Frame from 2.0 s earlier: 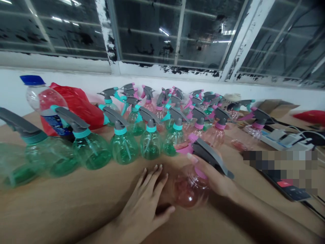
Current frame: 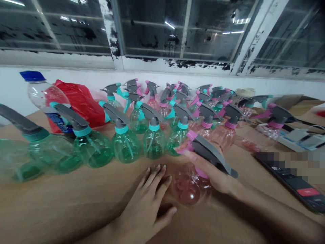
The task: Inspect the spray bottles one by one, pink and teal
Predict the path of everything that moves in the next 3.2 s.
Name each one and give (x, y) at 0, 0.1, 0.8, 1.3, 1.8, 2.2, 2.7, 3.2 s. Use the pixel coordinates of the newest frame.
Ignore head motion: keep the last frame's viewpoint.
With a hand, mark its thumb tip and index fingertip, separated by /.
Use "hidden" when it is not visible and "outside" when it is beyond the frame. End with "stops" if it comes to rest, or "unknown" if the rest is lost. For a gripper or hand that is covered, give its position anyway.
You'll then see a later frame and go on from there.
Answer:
right hand: (187, 155)/(184, 156) (189, 155)/(187, 161) (185, 158)/(182, 150) (185, 159)/(180, 148) (186, 157)/(181, 149) (188, 155)/(185, 158) (185, 157)/(180, 148) (187, 158)/(181, 149)

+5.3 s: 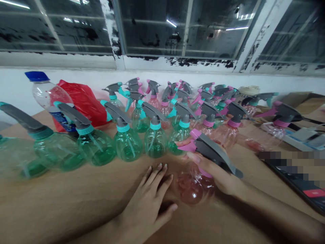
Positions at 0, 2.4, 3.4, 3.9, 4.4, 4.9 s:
pink spray bottle: (197, 178) hidden (253, 136) (250, 132) stops
pink spray bottle: (271, 133) (271, 133) (271, 133) (271, 133) (268, 129) (304, 158)
left hand: (174, 205)/(173, 177) (174, 202)/(172, 176) (204, 192)/(210, 175) (217, 182)/(221, 169) (230, 191)/(236, 177) (245, 194)/(257, 173)

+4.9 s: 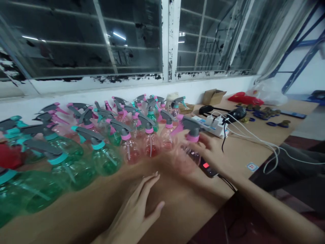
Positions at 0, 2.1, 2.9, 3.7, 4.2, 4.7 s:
pink spray bottle: (187, 152) hidden (70, 224) (65, 228) (67, 226) (71, 225)
left hand: (156, 199)/(159, 177) outside/(91, 214) outside/(88, 213) outside/(87, 214) outside/(88, 212) outside/(90, 213)

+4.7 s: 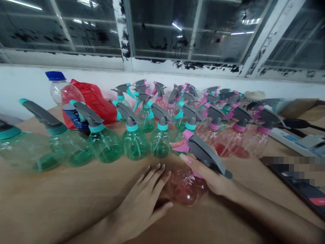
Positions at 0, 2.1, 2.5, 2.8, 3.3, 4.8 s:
right hand: (181, 158)/(184, 159) (183, 158)/(180, 161) (182, 159)/(179, 162) (182, 159)/(178, 161) (182, 159)/(176, 159) (183, 158)/(185, 157)

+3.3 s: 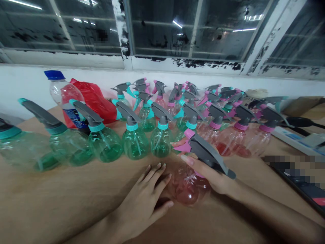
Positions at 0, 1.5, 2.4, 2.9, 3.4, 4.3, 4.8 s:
pink spray bottle: (191, 178) (191, 177) (193, 179) (194, 180) (201, 188) (315, 128) hidden
left hand: (172, 204)/(171, 177) (172, 204)/(171, 177) (172, 204)/(171, 177) (172, 202)/(171, 177) (173, 198)/(171, 177) (237, 189)/(244, 175) (245, 184)/(256, 171)
right hand: (183, 159)/(177, 159) (183, 158)/(186, 156) (184, 159)/(181, 153) (183, 159)/(177, 148) (191, 180)/(194, 164) (316, 120)/(306, 120) unknown

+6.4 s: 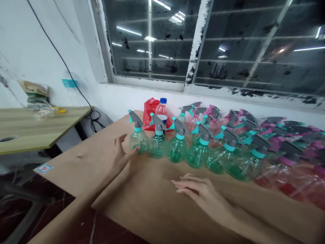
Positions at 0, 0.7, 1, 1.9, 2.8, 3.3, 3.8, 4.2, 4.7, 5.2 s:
teal-green spray bottle: (139, 138) (132, 147) (158, 170) (272, 206) (287, 200) (289, 197) stops
left hand: (138, 146)/(128, 136) (138, 150)/(129, 138) (162, 174)/(154, 156) (297, 237)/(259, 184) (244, 208)/(237, 184) (239, 206)/(233, 183) (236, 204)/(236, 184) (236, 204)/(234, 184) stops
right hand: (181, 189)/(172, 187) (192, 196)/(184, 200) (217, 202)/(227, 219) (316, 212)/(297, 185) (281, 181)/(265, 164) (281, 175)/(271, 173) (279, 177)/(265, 164) (279, 177)/(265, 164) (278, 178)/(269, 165) (278, 177)/(270, 169)

